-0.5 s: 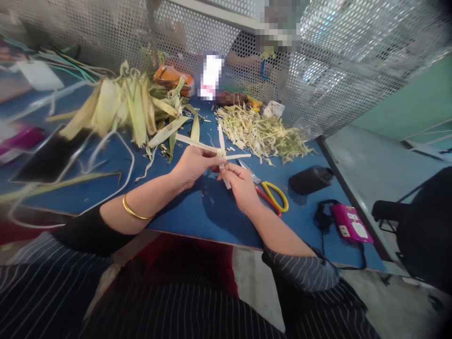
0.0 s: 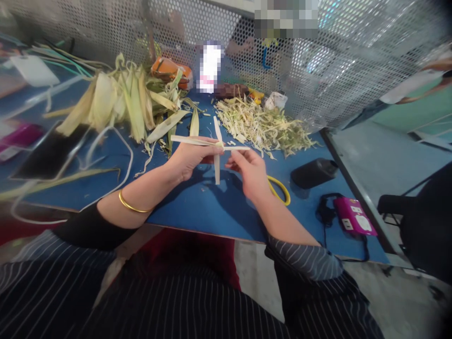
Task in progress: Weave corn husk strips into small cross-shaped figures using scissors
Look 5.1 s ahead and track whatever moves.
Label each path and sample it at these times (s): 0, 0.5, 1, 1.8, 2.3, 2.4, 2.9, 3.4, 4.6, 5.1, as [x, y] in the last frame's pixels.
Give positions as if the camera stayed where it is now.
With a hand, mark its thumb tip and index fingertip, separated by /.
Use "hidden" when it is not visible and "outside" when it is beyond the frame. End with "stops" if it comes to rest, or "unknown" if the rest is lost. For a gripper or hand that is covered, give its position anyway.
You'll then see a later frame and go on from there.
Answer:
woven corn husk cross: [219, 147] [222, 153] [218, 151] [229, 170] [221, 159] [221, 159] [220, 160] [227, 163] [222, 164] [219, 150]
left hand: [226, 149]/[223, 146] [229, 152]/[227, 157] [225, 153]/[221, 154] [233, 170]/[232, 175] [231, 155]/[224, 163] [232, 159]/[224, 165] [229, 159]/[223, 164] [234, 161]/[231, 171] [230, 169]/[221, 176] [222, 143]/[222, 153]
right hand: [232, 152]/[231, 155] [235, 153]/[234, 154] [238, 152]/[238, 153] [237, 152]/[238, 161] [226, 162]/[230, 169] [228, 161]/[232, 170] [236, 162]/[240, 169] [235, 155]/[234, 163] [219, 144]/[224, 153] [229, 133]/[226, 147]

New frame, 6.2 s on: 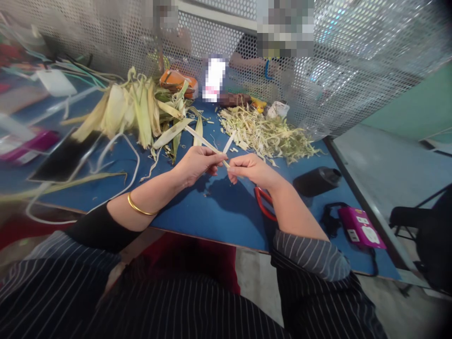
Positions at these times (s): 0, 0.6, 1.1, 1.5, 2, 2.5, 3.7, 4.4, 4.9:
woven corn husk cross: [222, 158] [227, 165] [218, 147] [220, 150] [219, 151] [221, 153] [222, 160] [220, 155] [220, 155]
left hand: [228, 156]/[225, 160] [231, 165]/[228, 172] [225, 151]/[224, 150] [225, 155]/[224, 151] [224, 155]/[223, 150] [225, 154]/[223, 155] [225, 155]/[222, 165] [227, 155]/[223, 158] [226, 156]/[223, 159]
right hand: [228, 171]/[232, 179] [233, 151]/[235, 158] [219, 162]/[223, 168] [219, 166]/[222, 173] [216, 169]/[220, 176] [227, 158]/[227, 159] [242, 154]/[242, 158] [229, 164]/[225, 167] [218, 171]/[210, 173]

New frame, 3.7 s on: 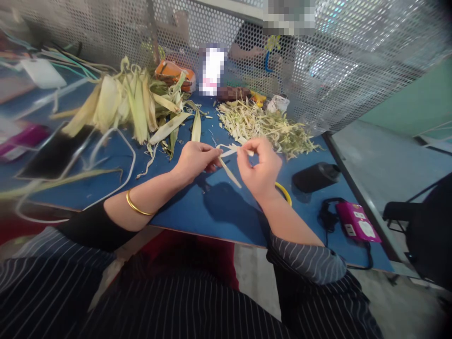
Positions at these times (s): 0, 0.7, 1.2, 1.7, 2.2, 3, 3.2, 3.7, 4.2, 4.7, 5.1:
woven corn husk cross: [220, 155] [219, 151] [218, 151] [224, 154] [217, 150] [225, 154] [223, 157] [221, 151] [224, 157] [225, 157] [229, 167]
left hand: [224, 150]/[221, 161] [226, 151]/[222, 154] [225, 152]/[222, 155] [229, 156]/[227, 160] [220, 149]/[218, 151] [230, 161]/[227, 164] [229, 165]/[227, 162] [225, 154]/[222, 154] [228, 159]/[224, 156] [228, 160]/[221, 158] [227, 168]/[227, 169]
right hand: [242, 150]/[242, 153] [228, 160]/[223, 163] [217, 167]/[208, 170] [231, 155]/[232, 162] [225, 157]/[222, 155] [231, 156]/[233, 161] [229, 156]/[231, 162] [241, 156]/[236, 154] [240, 150]/[236, 151] [230, 161]/[232, 165] [232, 156]/[229, 164]

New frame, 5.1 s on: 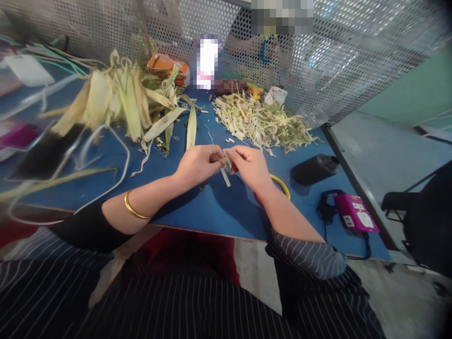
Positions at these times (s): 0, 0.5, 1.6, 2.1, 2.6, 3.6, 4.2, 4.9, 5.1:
woven corn husk cross: [225, 162] [229, 174] [224, 157] [209, 138] [216, 145] [220, 150] [219, 148] stops
left hand: [223, 163]/[224, 165] [227, 179]/[232, 180] [229, 162]/[221, 169] [217, 137]/[213, 145] [223, 141]/[218, 149] [226, 146]/[221, 145] [224, 149]/[220, 144] [223, 150]/[220, 152] [222, 149]/[219, 151]
right hand: [228, 151]/[226, 160] [238, 146]/[236, 155] [232, 149]/[235, 157] [230, 151]/[229, 155] [214, 164]/[211, 173] [209, 162]/[208, 173] [211, 163]/[210, 174] [222, 156]/[223, 167] [223, 157]/[223, 170]

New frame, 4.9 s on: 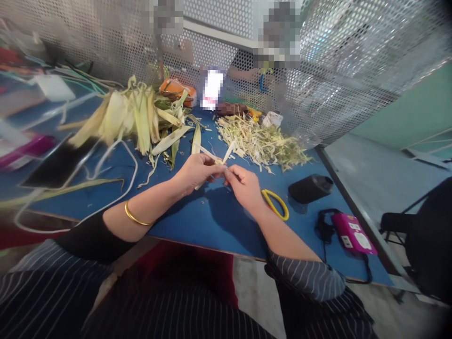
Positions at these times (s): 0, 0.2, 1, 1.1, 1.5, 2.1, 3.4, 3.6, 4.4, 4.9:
woven corn husk cross: [222, 164] [221, 163] [228, 187] [228, 187] [230, 185] [229, 181] [224, 164] [223, 163] [223, 168] [225, 169]
left hand: [227, 167]/[223, 169] [226, 166]/[222, 167] [235, 189]/[227, 196] [234, 190]/[227, 196] [234, 186]/[230, 193] [236, 184]/[230, 188] [227, 168]/[225, 162] [225, 165]/[224, 159] [229, 172]/[223, 172] [225, 159]/[224, 171]
right hand: [225, 172]/[226, 183] [226, 174]/[225, 185] [227, 175]/[227, 177] [229, 174]/[230, 177] [234, 167]/[233, 169] [233, 167]/[234, 174] [224, 177]/[226, 187] [222, 177]/[223, 186] [225, 177]/[228, 187] [239, 162]/[232, 173]

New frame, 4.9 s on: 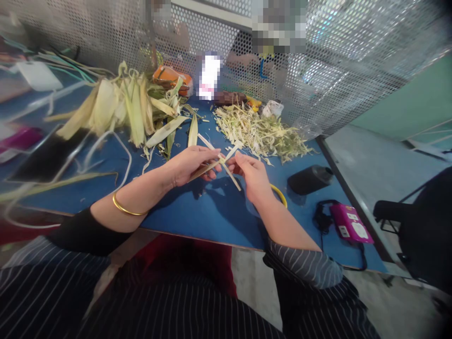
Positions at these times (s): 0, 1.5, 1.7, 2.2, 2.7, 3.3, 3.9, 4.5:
woven corn husk cross: [222, 160] [218, 160] [216, 157] [219, 163] [222, 170] [224, 173] [218, 155] [220, 149]
left hand: [223, 150]/[222, 163] [221, 157]/[223, 158] [218, 154]/[221, 155] [227, 164]/[223, 166] [230, 170]/[225, 173] [230, 174]/[227, 176] [224, 159]/[221, 154] [224, 157]/[224, 147]
right hand: [237, 153]/[230, 165] [224, 165]/[223, 171] [222, 165]/[220, 163] [234, 159]/[232, 161] [235, 156]/[230, 160] [232, 161]/[233, 168] [219, 170]/[220, 179] [228, 161]/[228, 166]

